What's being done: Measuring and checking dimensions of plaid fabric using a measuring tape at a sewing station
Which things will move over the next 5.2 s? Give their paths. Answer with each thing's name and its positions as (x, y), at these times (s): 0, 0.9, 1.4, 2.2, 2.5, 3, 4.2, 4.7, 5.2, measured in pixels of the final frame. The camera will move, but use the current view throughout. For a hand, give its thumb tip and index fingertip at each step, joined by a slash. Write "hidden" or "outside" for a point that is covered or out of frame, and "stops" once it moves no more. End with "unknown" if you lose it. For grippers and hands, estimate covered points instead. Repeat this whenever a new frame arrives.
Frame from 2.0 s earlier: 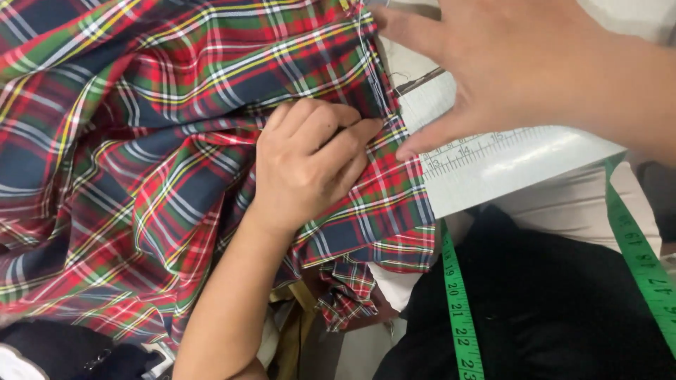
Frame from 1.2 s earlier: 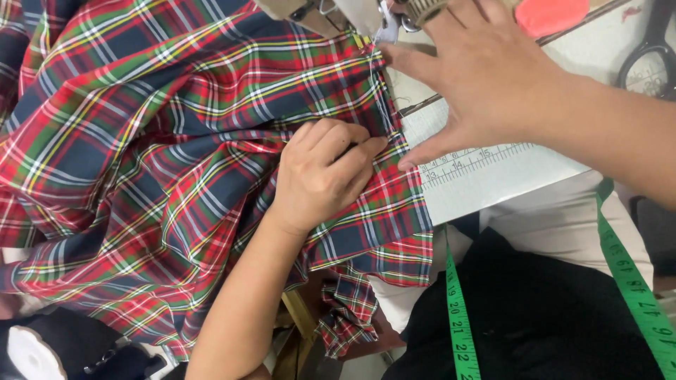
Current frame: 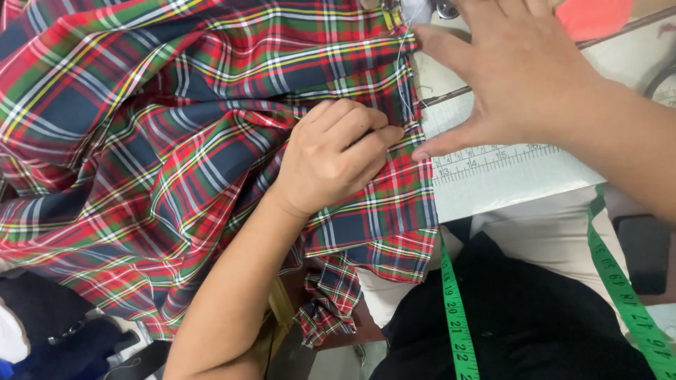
red plaid fabric garment: (217, 158) (145, 155) (141, 164) (158, 149) (155, 128) (165, 128) (240, 187) (227, 148) (298, 145)
left hand: (390, 130)/(395, 131) (360, 100)/(368, 81) (364, 104)/(378, 75) (368, 78)/(388, 52) (361, 69)/(368, 50) (357, 50)/(363, 24) (32, 140)/(38, 134) unknown
right hand: (426, 153)/(420, 25) (397, 183)/(400, 126) (406, 184)/(399, 125) (399, 161)/(391, 95) (399, 158)/(391, 90) (398, 140)/(389, 71) (458, 319)/(454, 317) (415, 323)/(411, 311) (567, 166)/(577, 151)

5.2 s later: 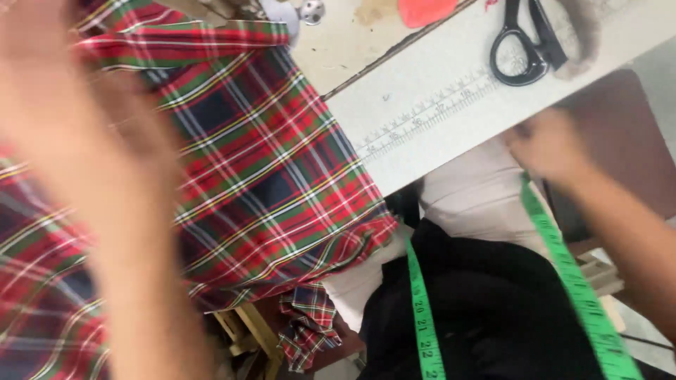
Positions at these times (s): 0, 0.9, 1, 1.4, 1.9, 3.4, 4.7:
red plaid fabric garment: (217, 169) (120, 183) (121, 186) (93, 167) (103, 166) (104, 151) (107, 161)
green measuring tape: (420, 301) (444, 236) (466, 219) (348, 263) (333, 196) (318, 252) (305, 205)
left hand: (104, 83)/(71, 56) (241, 91)/(249, 75) (243, 89)/(251, 81) (266, 92)/(257, 72) (258, 97)/(255, 74) (281, 95)/(264, 67) (283, 92)/(274, 75)
right hand: (480, 142)/(487, 128) (498, 158)/(476, 158) (486, 143)/(467, 120) (371, 258)/(391, 254) (375, 195)/(339, 195) (320, 101)/(317, 92) (300, 192)/(306, 141)

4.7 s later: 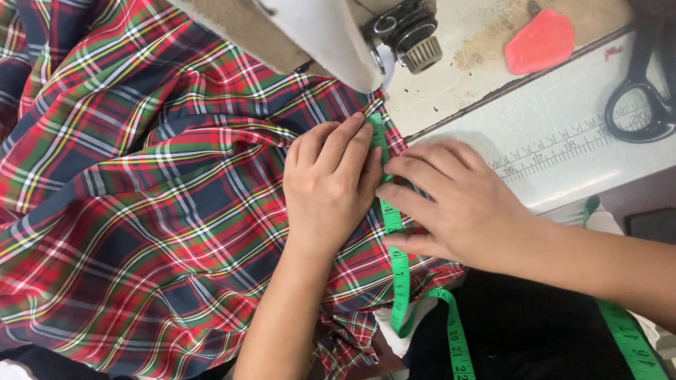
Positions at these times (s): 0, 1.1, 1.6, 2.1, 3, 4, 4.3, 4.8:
red plaid fabric garment: (201, 195) (200, 204) (208, 205) (216, 218) (227, 206) (258, 221) (262, 229) (210, 240)
green measuring tape: (399, 269) (420, 252) (420, 255) (415, 265) (441, 269) (449, 278) (450, 285) (408, 341)
pink tailor's chalk: (540, 43) (398, 150) (391, 160) (514, 75) (488, 278) (523, 330) (522, 333) (593, 81)
left hand: (377, 144)/(370, 126) (398, 176)/(368, 134) (398, 181)/(368, 139) (402, 185)/(370, 140) (423, 223)/(396, 184) (427, 216)/(398, 177) (427, 216)/(398, 178) (391, 187)/(392, 168)
right hand: (381, 241)/(394, 191) (413, 155)/(402, 136) (418, 150)/(395, 152) (503, 84)/(511, 89) (455, 297)/(475, 297) (485, 350)/(485, 349) (483, 352)/(486, 351) (542, 70)/(545, 47)

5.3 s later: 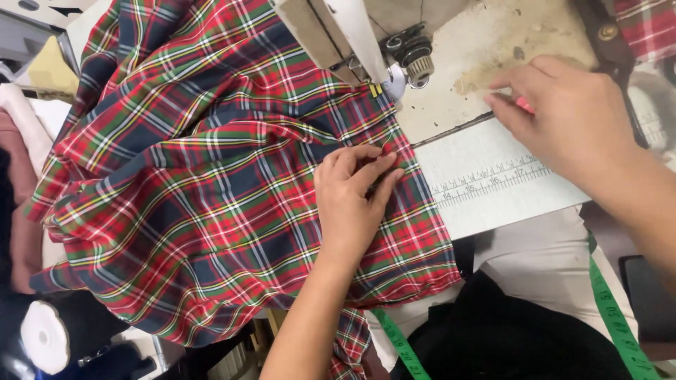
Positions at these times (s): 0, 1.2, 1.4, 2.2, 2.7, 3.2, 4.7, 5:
red plaid fabric garment: (238, 185) (227, 156) (244, 151) (233, 174) (251, 169) (238, 155) (243, 165) (243, 157)
left hand: (399, 170)/(394, 158) (315, 101)/(317, 102) (311, 95)/(314, 98) (330, 90)/(328, 89) (350, 103)/(350, 99) (377, 114)/(375, 108) (383, 151)/(386, 145) (377, 143)/(377, 143)
right hand: (493, 98)/(500, 85) (409, 213)/(431, 164) (409, 236)/(381, 238) (494, 295)/(481, 292) (417, 235)/(389, 203) (382, 198)/(375, 144) (405, 197)/(399, 104) (401, 185)/(395, 97)

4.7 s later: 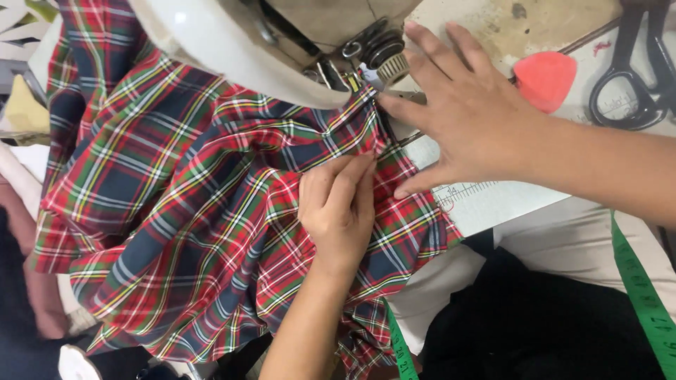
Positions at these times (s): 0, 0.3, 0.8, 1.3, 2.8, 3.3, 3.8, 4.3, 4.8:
red plaid fabric garment: (222, 201) (220, 193) (227, 217) (228, 226) (221, 206) (205, 195) (207, 191) (208, 196) (248, 190)
left hand: (369, 160)/(370, 155) (359, 156)/(358, 158) (364, 155)/(361, 156) (373, 166)/(380, 162) (366, 169)/(375, 161) (359, 147)/(358, 129) (353, 129)/(346, 123) (334, 130)/(316, 121) (235, 260)/(198, 237)
right hand: (403, 199)/(382, 98) (397, 187)/(377, 90) (406, 193)/(378, 90) (404, 190)/(414, 107) (400, 172)/(394, 160) (393, 189)/(388, 159) (388, 171)/(381, 137) (394, 167)/(380, 126) (399, 312)/(391, 303)

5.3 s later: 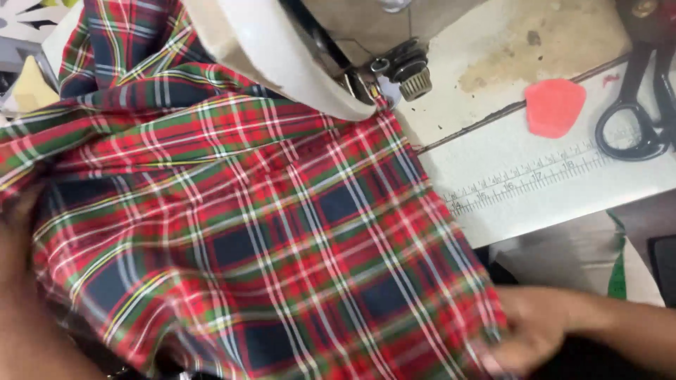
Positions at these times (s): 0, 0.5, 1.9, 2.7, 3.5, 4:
red plaid fabric garment: (254, 211) (219, 202) (217, 194) (258, 191) (264, 208) (247, 211)
left hand: (39, 190)/(43, 177) (335, 198)/(301, 138) (391, 161)/(363, 126) (294, 227)/(267, 188) (79, 245)/(83, 253) unknown
right hand: (491, 360)/(463, 349) (430, 311)/(430, 305) (431, 251)/(413, 215) (499, 316)/(462, 279) (437, 363)/(412, 330) (383, 333)/(381, 322)

